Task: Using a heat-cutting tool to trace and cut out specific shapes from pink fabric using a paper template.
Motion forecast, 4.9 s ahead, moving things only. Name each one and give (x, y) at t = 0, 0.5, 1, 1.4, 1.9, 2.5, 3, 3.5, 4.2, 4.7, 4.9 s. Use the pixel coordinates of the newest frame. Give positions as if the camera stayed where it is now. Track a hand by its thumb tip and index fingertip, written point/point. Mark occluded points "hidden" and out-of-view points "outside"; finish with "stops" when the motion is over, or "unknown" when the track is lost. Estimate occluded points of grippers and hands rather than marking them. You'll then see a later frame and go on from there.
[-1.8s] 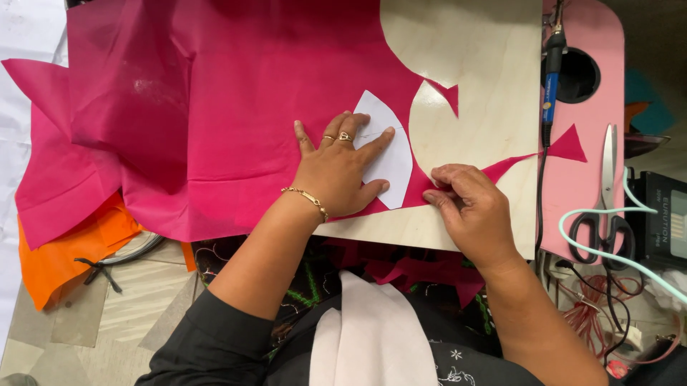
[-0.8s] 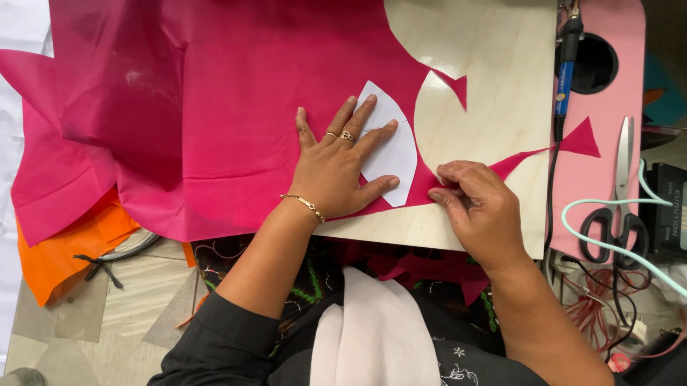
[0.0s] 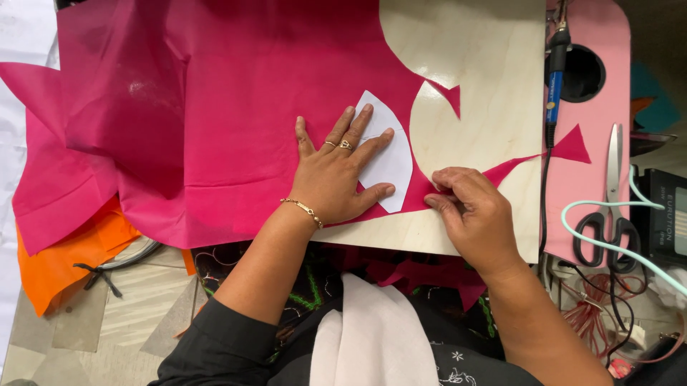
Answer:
blue and black soldering iron: (556, 72) (556, 72) (556, 72) (560, 68) (627, 74) (471, 146) (453, 123) (447, 118) stops
left hand: (392, 188)/(390, 135) (393, 190)/(389, 135) (394, 189)/(376, 122) (393, 189)/(376, 122) (392, 190)/(375, 121) (395, 194)/(370, 113) stops
right hand: (423, 194)/(433, 183) (508, 165)/(511, 160) (580, 112)/(555, 93) (567, 102)/(551, 93) (607, 103)/(627, 98) (455, 153)/(473, 140) (441, 133)/(450, 123) (438, 133)/(445, 124) stops

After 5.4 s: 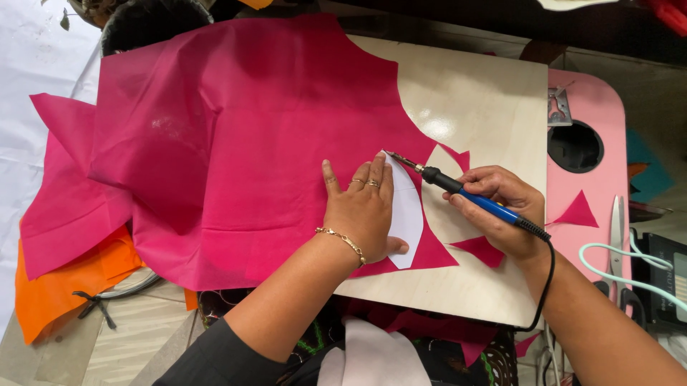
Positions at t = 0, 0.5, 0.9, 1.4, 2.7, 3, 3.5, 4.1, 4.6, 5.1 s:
blue and black soldering iron: (460, 191) (464, 194) (468, 201) (473, 205) (480, 220) (478, 227) (477, 234) (474, 244) (475, 254) (474, 260)
right hand: (451, 199)/(458, 192) (457, 205)/(463, 196) (461, 209)/(467, 200) (463, 213)/(470, 207) (473, 228)/(479, 219) (472, 235)/(479, 226) (471, 240)/(477, 233) (469, 252)/(475, 242) (470, 263)/(475, 256) (468, 265)/(474, 261)

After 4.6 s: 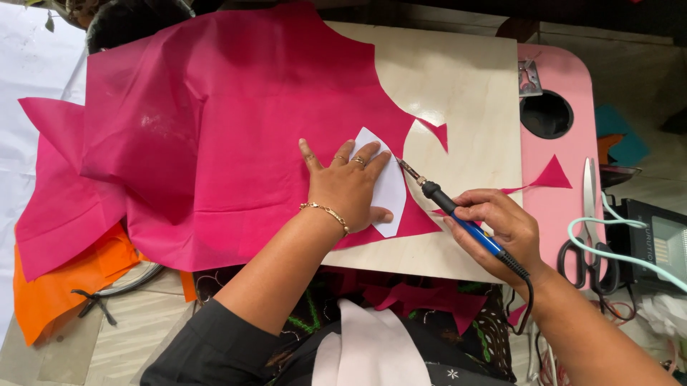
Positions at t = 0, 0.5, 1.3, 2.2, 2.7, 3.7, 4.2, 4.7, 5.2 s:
blue and black soldering iron: (453, 211) (453, 216) (453, 225) (450, 236) (450, 244) (449, 255) (449, 261) (448, 264) (447, 270)
left hand: (388, 217)/(386, 156) (392, 217)/(391, 161) (391, 218)/(394, 166) (390, 217)/(395, 170) (390, 216)/(396, 172) (387, 216)/(397, 183) (387, 216)/(395, 190) stops
right hand: (449, 220)/(453, 212) (448, 222)/(452, 217) (447, 229)/(452, 227) (446, 244)/(450, 243) (443, 249)/(447, 250) (444, 261)/(447, 262) (443, 266)/(447, 269) (444, 269)/(447, 273) (445, 276)/(446, 278)

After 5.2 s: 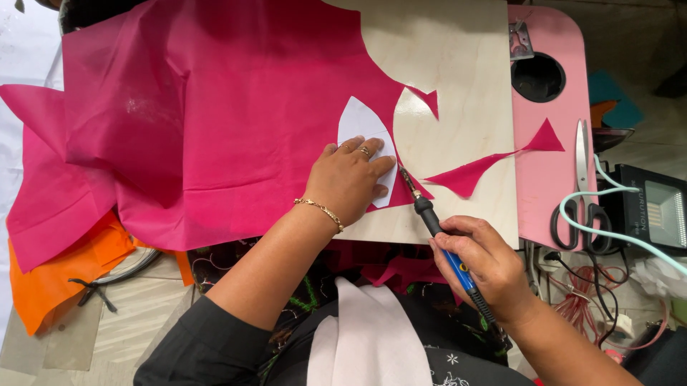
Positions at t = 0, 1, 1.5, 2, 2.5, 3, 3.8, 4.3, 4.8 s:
blue and black soldering iron: (438, 233) (434, 243) (431, 247) (429, 251) (426, 255) (424, 260) (421, 265) (420, 271) (419, 274)
right hand: (435, 239)/(437, 241) (428, 252)/(437, 249) (426, 257)/(434, 253) (424, 261)/(432, 258) (422, 265)/(430, 261) (418, 271)/(427, 264) (417, 277)/(424, 269) (414, 281)/(423, 276) (413, 286)/(422, 280)

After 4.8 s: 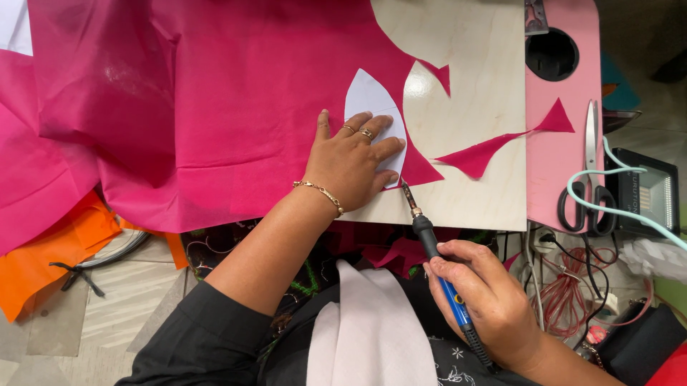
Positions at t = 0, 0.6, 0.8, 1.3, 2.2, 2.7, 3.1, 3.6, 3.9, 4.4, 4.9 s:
blue and black soldering iron: (435, 256) (433, 261) (433, 261) (433, 265) (432, 272) (485, 263) (475, 145) (454, 134) (453, 129) (472, 121) (500, 97)
thin pink fabric scrap: (479, 157) (479, 157) (479, 157) (479, 157) (479, 157) (479, 157) (479, 157) (479, 157) (479, 157) (537, 123) (468, 119)
right hand: (427, 269)/(438, 262) (427, 273)/(438, 266) (427, 275)/(438, 268) (426, 277)/(436, 272) (426, 284)/(436, 277) (472, 265)/(485, 264) (428, 170)/(468, 150) (415, 159)/(451, 131) (414, 159)/(449, 127) (428, 151)/(468, 119) (454, 121)/(499, 95)

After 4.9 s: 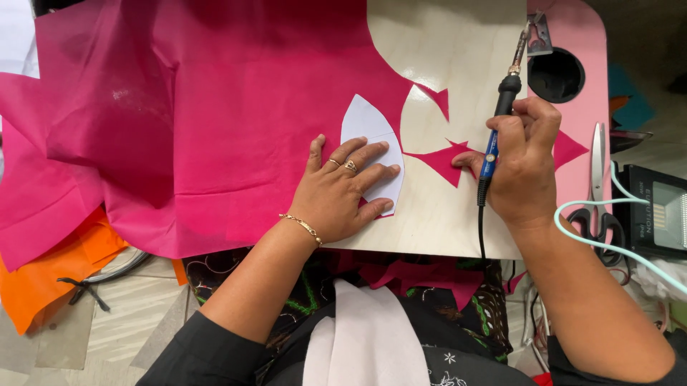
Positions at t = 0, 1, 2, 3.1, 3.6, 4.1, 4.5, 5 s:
blue and black soldering iron: (496, 129) (469, 148) (444, 119) (440, 117) (447, 123) (454, 129) (457, 135) (459, 142)
thin pink fabric scrap: (464, 149) (565, 141) stops
left hand: (391, 203)/(389, 175) (388, 180)/(375, 130) (386, 182)/(364, 112) (386, 181)/(364, 111) (387, 180)/(366, 112) (386, 179)/(369, 114) (385, 180)/(374, 117) (385, 180)/(374, 116)
right hand: (450, 151)/(494, 127) (462, 157)/(469, 147) (438, 134)/(442, 119) (435, 131)/(437, 119) (443, 138)/(445, 124) (450, 144)/(453, 131) (453, 150)/(457, 138) (454, 155)/(460, 143)

